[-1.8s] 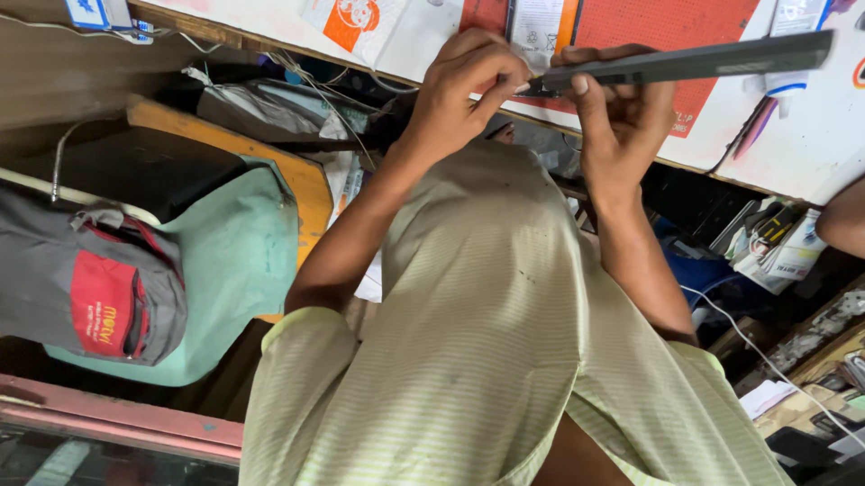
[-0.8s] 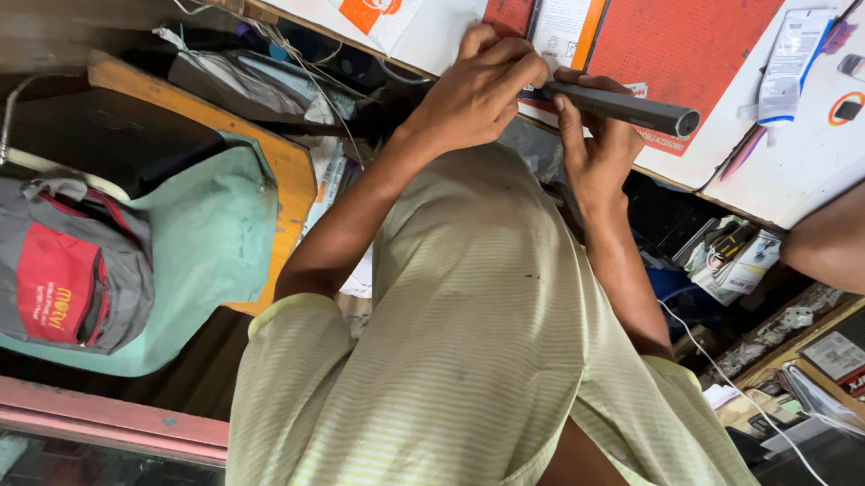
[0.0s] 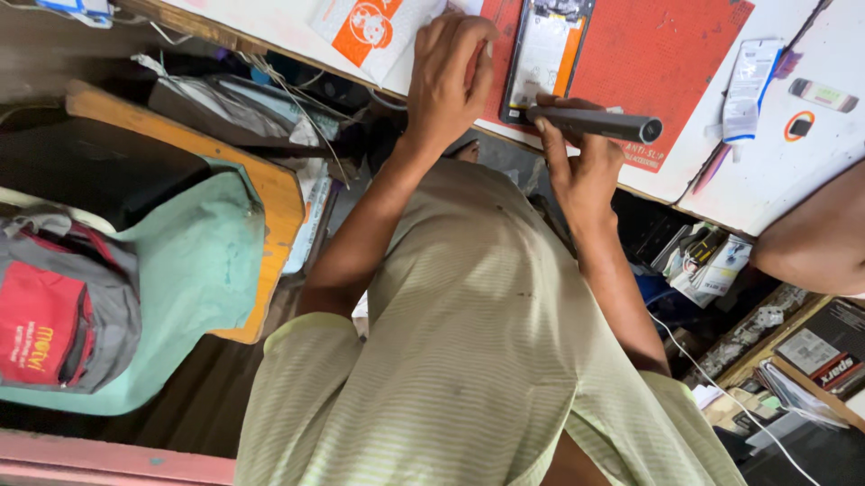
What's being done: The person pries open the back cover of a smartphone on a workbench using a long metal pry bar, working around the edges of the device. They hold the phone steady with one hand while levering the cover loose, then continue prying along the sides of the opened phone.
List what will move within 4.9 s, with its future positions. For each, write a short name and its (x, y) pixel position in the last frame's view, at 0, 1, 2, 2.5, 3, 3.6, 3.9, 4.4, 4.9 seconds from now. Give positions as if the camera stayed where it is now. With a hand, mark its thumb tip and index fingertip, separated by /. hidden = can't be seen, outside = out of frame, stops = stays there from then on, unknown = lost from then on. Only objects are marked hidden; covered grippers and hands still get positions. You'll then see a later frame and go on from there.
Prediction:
long grey pen-shaped tool (electric screwdriver): (592, 121) (578, 129) (690, 227) (683, 218) (681, 209) (680, 218) (677, 221) (666, 224) (667, 211)
left hand: (485, 51)/(491, 34) (485, 52)/(490, 36) (630, 36)/(628, 31) (627, 25)/(629, 18) (577, 107)/(585, 103) (571, 147)/(568, 154) (570, 151)/(567, 156) (577, 148)/(573, 154) (593, 154)/(593, 151)
right hand: (543, 119)/(558, 101) (535, 126)/(545, 110) (651, 207)/(660, 201) (645, 200)/(658, 194) (636, 194)/(651, 184) (632, 194)/(658, 186) (626, 197)/(654, 189) (620, 194)/(648, 189) (628, 186)/(639, 182)

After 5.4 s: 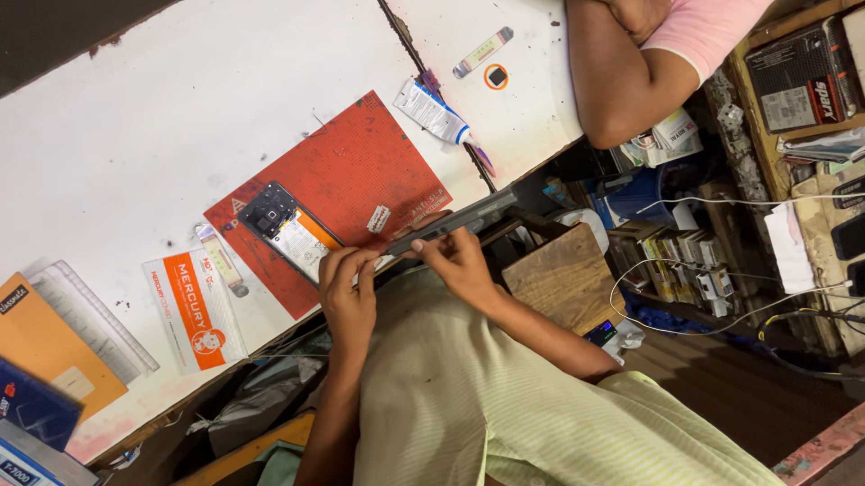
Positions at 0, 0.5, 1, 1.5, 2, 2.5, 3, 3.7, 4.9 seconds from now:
long grey pen-shaped tool (electric screwdriver): (453, 223) (413, 234) (285, 172) (278, 180) (273, 197) (274, 180) (274, 179) (270, 178) (523, 168)
left hand: (372, 259)/(371, 254) (345, 282)/(343, 279) (263, 221)/(258, 221) (269, 239)/(274, 215) (271, 234)/(279, 215) (229, 262)/(215, 245) (241, 283)/(227, 273) (251, 277)/(236, 266) (337, 146)/(329, 138)
right hand: (420, 244)/(419, 225) (382, 265)/(383, 247) (278, 196)/(276, 180) (275, 207)/(271, 187) (274, 213)/(270, 196) (268, 216)/(268, 201) (268, 217)/(264, 203) (274, 213)/(264, 199) (486, 187)/(493, 171)

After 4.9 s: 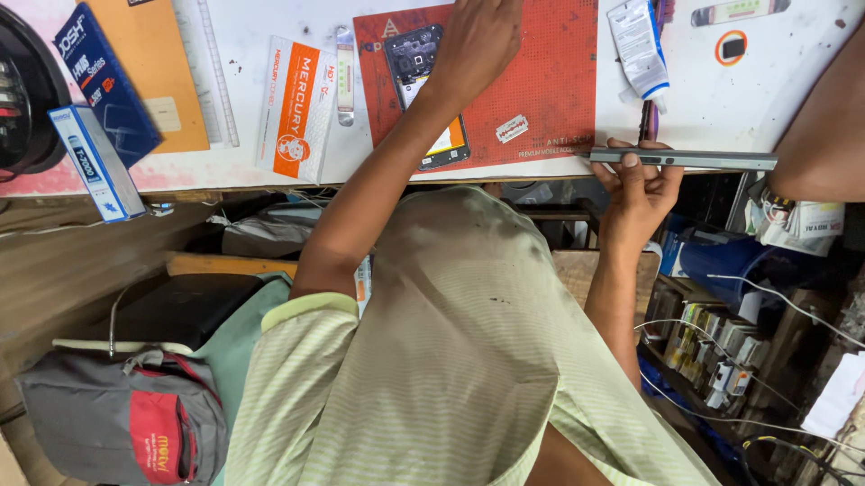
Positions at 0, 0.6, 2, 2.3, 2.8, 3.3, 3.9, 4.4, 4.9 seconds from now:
long grey pen-shaped tool (electric screwdriver): (683, 158) (619, 149) (529, 58) outside outside outside (413, 4) (406, 3) outside
left hand: (508, 22)/(508, 8) (457, 164)/(441, 165) (411, 113)/(410, 107) (398, 46)/(382, 41) (388, 26)/(377, 3) (389, 41)/outside (354, 74)/(341, 59) (369, 103)/(362, 92) (369, 99)/(363, 88)
right hand: (629, 155)/(646, 143) (540, 161)/(562, 144) (461, 90)/(477, 65) (428, 9)/outside outside (409, 3)/outside (412, 5)/outside (409, 1)/outside outside

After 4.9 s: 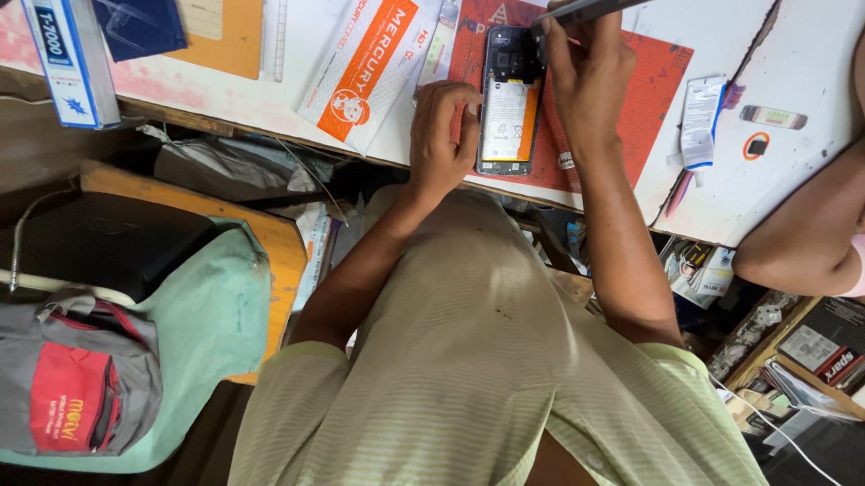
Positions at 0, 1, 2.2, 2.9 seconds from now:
long grey pen-shaped tool (electric screwdriver): (588, 8) (731, 217) (661, 270) (655, 256)
left hand: (471, 108)/(473, 97) (595, 84)/(595, 80) (534, 189)/(534, 189) (527, 187)/(531, 187)
right hand: (551, 18)/(569, 5) (698, 202)/(705, 193) (600, 236)/(630, 233) (586, 224)/(617, 218)

